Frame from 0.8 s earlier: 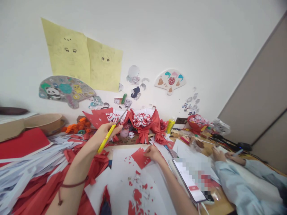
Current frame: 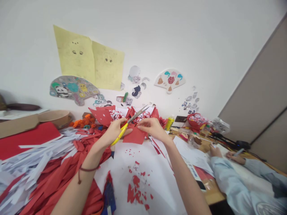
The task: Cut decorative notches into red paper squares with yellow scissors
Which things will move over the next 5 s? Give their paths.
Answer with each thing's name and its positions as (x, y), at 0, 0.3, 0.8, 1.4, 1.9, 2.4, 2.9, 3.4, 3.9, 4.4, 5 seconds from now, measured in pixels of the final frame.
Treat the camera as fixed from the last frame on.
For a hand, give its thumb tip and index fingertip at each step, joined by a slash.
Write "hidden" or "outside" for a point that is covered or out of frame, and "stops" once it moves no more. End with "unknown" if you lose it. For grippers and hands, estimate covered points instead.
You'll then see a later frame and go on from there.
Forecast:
yellow-handled scissors: (127, 124) (124, 122) (115, 116) (118, 114) (118, 115) (115, 113) (113, 113) (111, 117) (125, 121) (112, 114) (109, 111)
notched red paper square: (135, 134) (135, 130) (133, 121) (134, 111) (135, 111) (134, 112) (130, 118) (139, 138) (138, 130) (132, 120) (132, 115)
left hand: (133, 131)/(130, 127) (132, 128)/(128, 124) (128, 120)/(120, 121) (131, 116)/(127, 116) (128, 117)/(124, 116) (125, 115)/(122, 116) (125, 115)/(120, 116) (122, 118)/(120, 118) (132, 128)/(129, 124) (124, 118)/(121, 115) (123, 115)/(118, 113)
right hand: (139, 127)/(137, 127) (139, 123)/(141, 112) (139, 126)/(138, 124) (139, 116)/(137, 113) (138, 119)/(136, 120) (137, 120)/(136, 121) (136, 124)/(134, 123) (135, 129)/(136, 131) (136, 121)/(136, 121) (133, 127)/(134, 128) (133, 123)/(133, 126)

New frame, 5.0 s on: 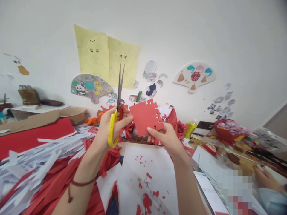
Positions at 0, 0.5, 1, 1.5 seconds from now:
yellow-handled scissors: (117, 110) (124, 118) (136, 121) (135, 120)
notched red paper square: (146, 117) (161, 109) (162, 112) (158, 112)
left hand: (134, 116)/(128, 113) (143, 120)/(138, 120) (148, 125)/(142, 120) (147, 126)/(141, 122)
right hand: (148, 128)/(147, 132) (158, 118)/(158, 126) (153, 120)/(153, 128) (152, 121)/(152, 128)

